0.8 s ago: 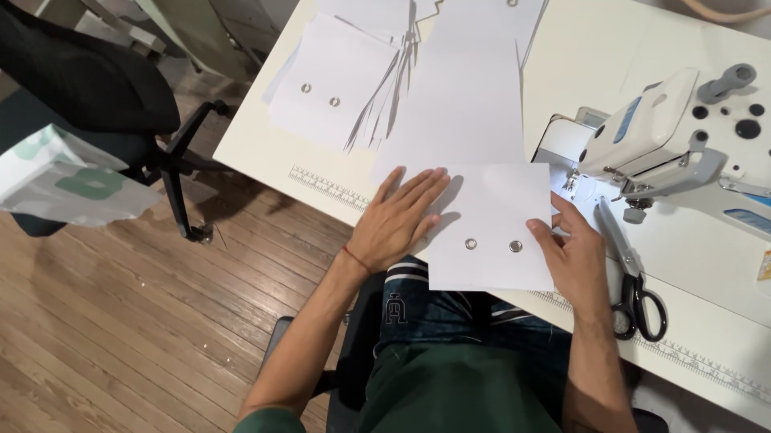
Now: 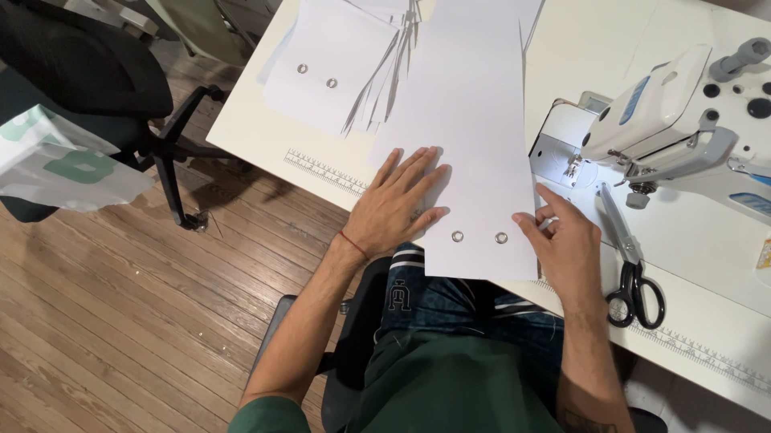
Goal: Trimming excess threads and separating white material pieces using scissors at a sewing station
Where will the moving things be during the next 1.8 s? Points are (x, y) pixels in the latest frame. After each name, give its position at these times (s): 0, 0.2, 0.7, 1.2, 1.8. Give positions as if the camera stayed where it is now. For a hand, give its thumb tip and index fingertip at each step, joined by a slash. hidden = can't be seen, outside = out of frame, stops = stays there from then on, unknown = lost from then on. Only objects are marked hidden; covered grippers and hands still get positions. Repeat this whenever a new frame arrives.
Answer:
left hand: (450, 213)/(450, 166) (449, 212)/(441, 155) (448, 216)/(439, 163) (490, 205)/(488, 147) (500, 197)/(501, 141)
right hand: (515, 217)/(538, 190) (518, 217)/(540, 190) (520, 223)/(537, 196) (539, 282)/(539, 263) (541, 295)/(543, 285)

